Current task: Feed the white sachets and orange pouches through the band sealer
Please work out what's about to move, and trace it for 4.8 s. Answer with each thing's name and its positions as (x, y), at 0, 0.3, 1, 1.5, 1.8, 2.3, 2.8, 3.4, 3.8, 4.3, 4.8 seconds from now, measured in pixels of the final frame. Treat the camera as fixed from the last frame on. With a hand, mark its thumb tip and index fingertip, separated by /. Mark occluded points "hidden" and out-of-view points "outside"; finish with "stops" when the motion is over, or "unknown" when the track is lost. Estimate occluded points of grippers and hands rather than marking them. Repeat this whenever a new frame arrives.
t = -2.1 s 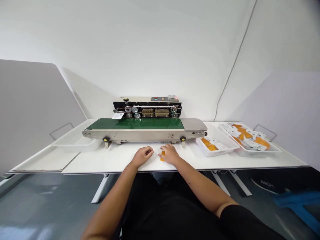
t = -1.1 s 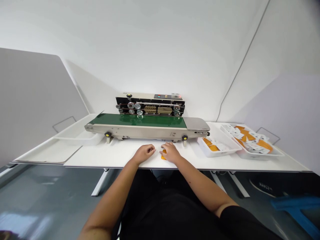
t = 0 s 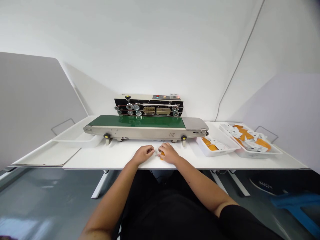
orange pouch: (161, 152) (159, 152) (158, 151) (160, 150) (158, 152) (155, 153) (156, 150) (156, 150) (163, 141) (181, 115) (183, 113)
left hand: (154, 151)/(154, 153) (154, 151)/(153, 153) (155, 151)/(155, 152) (157, 154)/(156, 143) (155, 153)/(157, 147) (153, 149)/(154, 147) (152, 148)/(152, 146) (152, 148)/(150, 147) (151, 146)/(150, 145) (151, 147)/(150, 146) (151, 147)/(151, 148)
right hand: (157, 155)/(160, 154) (157, 154)/(162, 153) (161, 145)/(158, 145) (163, 145)/(160, 143) (161, 148)/(159, 144) (158, 153)/(156, 150) (160, 151)/(158, 143) (160, 151)/(157, 144) (166, 140)/(166, 135) (186, 116)/(188, 110) (187, 113)/(188, 111)

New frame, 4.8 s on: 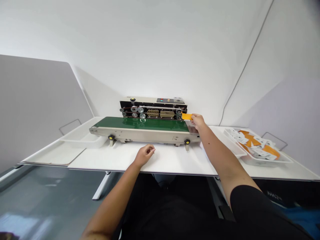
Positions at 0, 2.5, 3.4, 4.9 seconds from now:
orange pouch: (187, 117) (96, 137) stops

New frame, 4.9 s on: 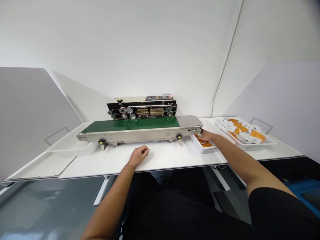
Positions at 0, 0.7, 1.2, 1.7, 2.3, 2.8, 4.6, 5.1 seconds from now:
stack of orange pouches: hidden (204, 142) (205, 141) (204, 142) (210, 127) (249, 122) (158, 150) (158, 150)
left hand: (149, 150)/(148, 153) (149, 150)/(148, 153) (149, 151)/(148, 154) (149, 151)/(148, 153) (149, 151)/(148, 153) (149, 151)/(149, 153) (155, 159)/(157, 149) (155, 159)/(157, 149)

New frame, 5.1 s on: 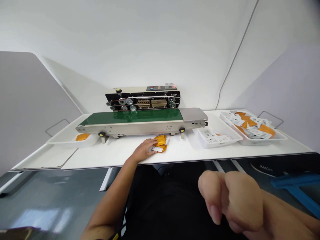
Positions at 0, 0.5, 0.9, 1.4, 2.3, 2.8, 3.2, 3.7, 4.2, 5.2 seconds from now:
orange pouch: hidden hidden hidden (156, 147) (157, 146) (157, 151) (155, 149) (157, 156) (157, 156) (156, 152)
left hand: (156, 152)/(158, 142) (156, 152)/(158, 141) (156, 152)/(158, 143) (157, 153)/(157, 139) (152, 146)/(153, 142) (154, 151)/(153, 145) (155, 153)/(154, 149) (153, 152)/(154, 147) (153, 152)/(154, 149) (151, 149)/(153, 146)

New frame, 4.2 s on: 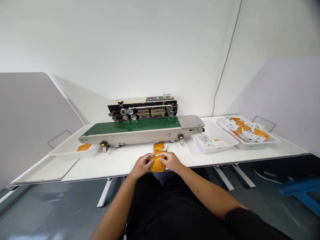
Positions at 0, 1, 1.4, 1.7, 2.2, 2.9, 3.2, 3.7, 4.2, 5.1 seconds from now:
orange pouch: (158, 163) (156, 159) (156, 158) (155, 163) (154, 161) (156, 153) (157, 154) (159, 159) (147, 135) (169, 114)
left hand: (154, 160)/(155, 156) (152, 156)/(154, 153) (152, 157)/(153, 152) (152, 158)/(156, 154) (152, 158)/(153, 154) (154, 159)/(153, 162) stops
right hand: (159, 159)/(157, 157) (161, 157)/(160, 151) (161, 157)/(160, 151) (160, 161)/(157, 156) (159, 160)/(158, 156) (160, 157)/(159, 153) (162, 153)/(163, 154) (161, 158)/(160, 157) (171, 130)/(169, 124) (180, 112)/(184, 110)

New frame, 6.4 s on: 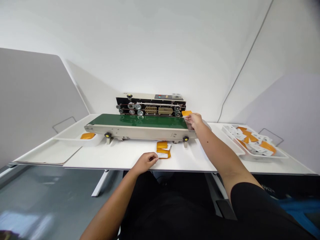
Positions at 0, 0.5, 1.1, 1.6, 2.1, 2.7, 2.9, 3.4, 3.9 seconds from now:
orange pouch: (186, 113) (169, 113) stops
orange pouch: hidden hidden hidden (160, 147) (161, 149) (158, 151) (158, 148) (157, 149) (171, 132)
left hand: (158, 158)/(157, 161) (157, 159)/(157, 161) (156, 155)/(155, 158) (156, 155)/(155, 159) (156, 154)/(155, 156) (155, 154)/(155, 156) (155, 153)/(154, 157) (152, 151)/(153, 152) (153, 154)/(155, 150)
right hand: (188, 115)/(190, 113) (180, 114)/(181, 114) (157, 158)/(156, 151) (158, 157)/(158, 145) (163, 152)/(158, 151) (162, 151)/(159, 150) (162, 150)/(161, 147) (163, 150)/(161, 145) (172, 133)/(173, 130)

